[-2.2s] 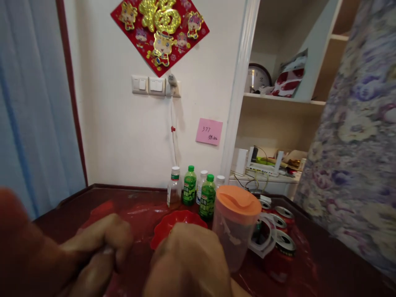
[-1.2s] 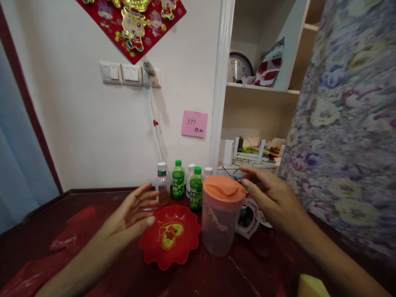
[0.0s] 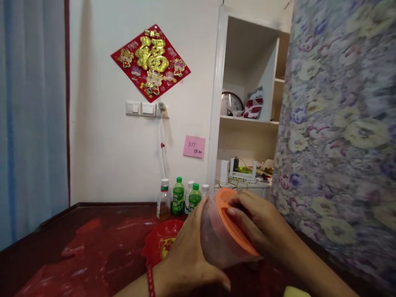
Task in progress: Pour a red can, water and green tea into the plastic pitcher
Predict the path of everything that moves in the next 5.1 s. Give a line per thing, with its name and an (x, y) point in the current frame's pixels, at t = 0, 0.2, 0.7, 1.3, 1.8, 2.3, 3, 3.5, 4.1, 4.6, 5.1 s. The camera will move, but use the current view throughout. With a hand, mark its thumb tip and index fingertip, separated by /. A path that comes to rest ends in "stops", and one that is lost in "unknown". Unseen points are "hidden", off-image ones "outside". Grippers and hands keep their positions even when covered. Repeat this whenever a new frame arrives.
clear plastic pitcher: (217, 238) (212, 243) (190, 246) (186, 238) (175, 220) (169, 219) (171, 224) (171, 223) (172, 225) (171, 226) (171, 230)
orange pitcher lid: (234, 221) (233, 232) (216, 242) (211, 232) (225, 223) (213, 275) (212, 287) (218, 282) stops
red drink can: (253, 242) (253, 242) (253, 242) (253, 242) (253, 242) (253, 242) (253, 242) (252, 249) (252, 247) (252, 245) (224, 243)
left hand: (234, 291)/(206, 197) (227, 288)/(207, 205) (187, 278)/(189, 216) (185, 265)/(188, 210) (175, 244)/(161, 198) (179, 223)/(157, 194) (180, 229)/(155, 204) (175, 231)/(154, 206) (177, 238)/(157, 208) (169, 223)/(156, 207) (232, 275)/(222, 222)
right hand: (231, 205)/(230, 215) (231, 220)/(230, 227) (218, 225)/(213, 232) (215, 217)/(210, 222) (226, 207)/(224, 209) (215, 260)/(213, 265) (208, 276)/(213, 275) (252, 231)/(259, 221) (251, 242)/(256, 237) (251, 238)/(257, 232) (216, 245)/(228, 224)

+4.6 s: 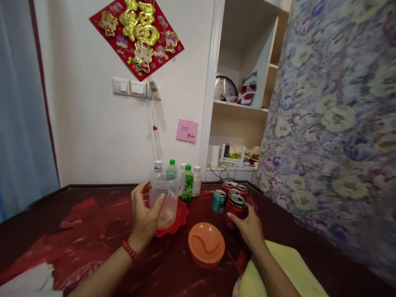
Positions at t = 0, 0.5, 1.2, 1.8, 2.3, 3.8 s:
red drink can: (235, 211) (209, 206) (135, 163) (151, 161) (155, 160) (170, 162)
left hand: (162, 194)/(150, 182) (217, 229)/(210, 191) (150, 186)/(146, 165) (142, 177)/(149, 162) (143, 175)/(148, 163) (160, 167)/(155, 159)
right hand: (234, 207)/(239, 202) (204, 209)/(215, 195) (210, 194)/(210, 191) (210, 201)/(208, 198) stops

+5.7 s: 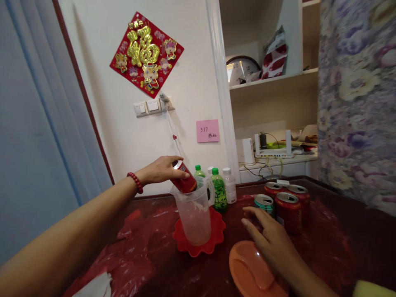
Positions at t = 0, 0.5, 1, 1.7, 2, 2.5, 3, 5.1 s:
red drink can: (183, 177) (183, 178) (184, 178) (184, 179) (185, 178) (184, 176) (170, 182) (137, 215)
left hand: (188, 175)/(184, 160) (189, 175)/(183, 160) (190, 176)/(185, 161) (192, 177)/(187, 163) (193, 176)/(188, 165) (187, 173)/(183, 166) (168, 189)/(164, 175) unknown

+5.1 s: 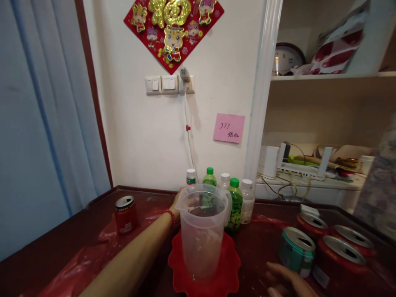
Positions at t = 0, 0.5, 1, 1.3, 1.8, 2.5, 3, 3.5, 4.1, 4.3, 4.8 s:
clear bottle with green and white label: hidden (129, 198) outside outside outside (161, 189) (161, 182) (164, 174) (167, 160) (165, 158) (166, 182)
white bottle cap: hidden (129, 151) outside outside outside (295, 257) (304, 256) (303, 255) (301, 257) (302, 259) (290, 255)

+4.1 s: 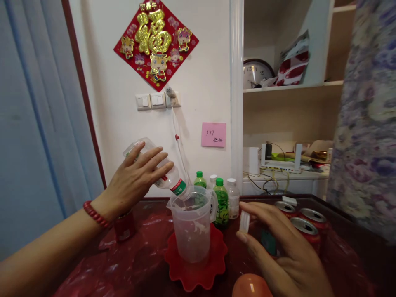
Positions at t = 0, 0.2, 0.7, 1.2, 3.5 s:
clear bottle with green and white label: (158, 168) (156, 167) (158, 186) (166, 207) hidden
white bottle cap: (244, 222) (243, 223) (240, 223) (235, 224) hidden
left hand: (151, 169)/(174, 167) (151, 170)/(172, 168) (142, 185)/(163, 172) (145, 212)/(162, 188) unknown
right hand: (247, 231)/(241, 209) (247, 228)/(239, 208) (243, 230)/(235, 209) (238, 233)/(233, 211) unknown

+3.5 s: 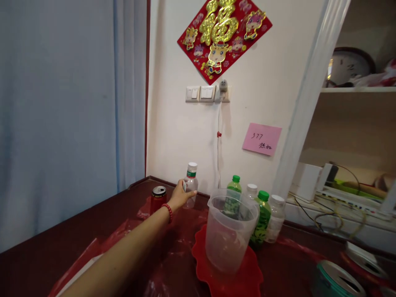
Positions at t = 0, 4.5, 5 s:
green tea bottle: (233, 194) (206, 267) (196, 185)
green bottle cap: (236, 178) (273, 270) (278, 266)

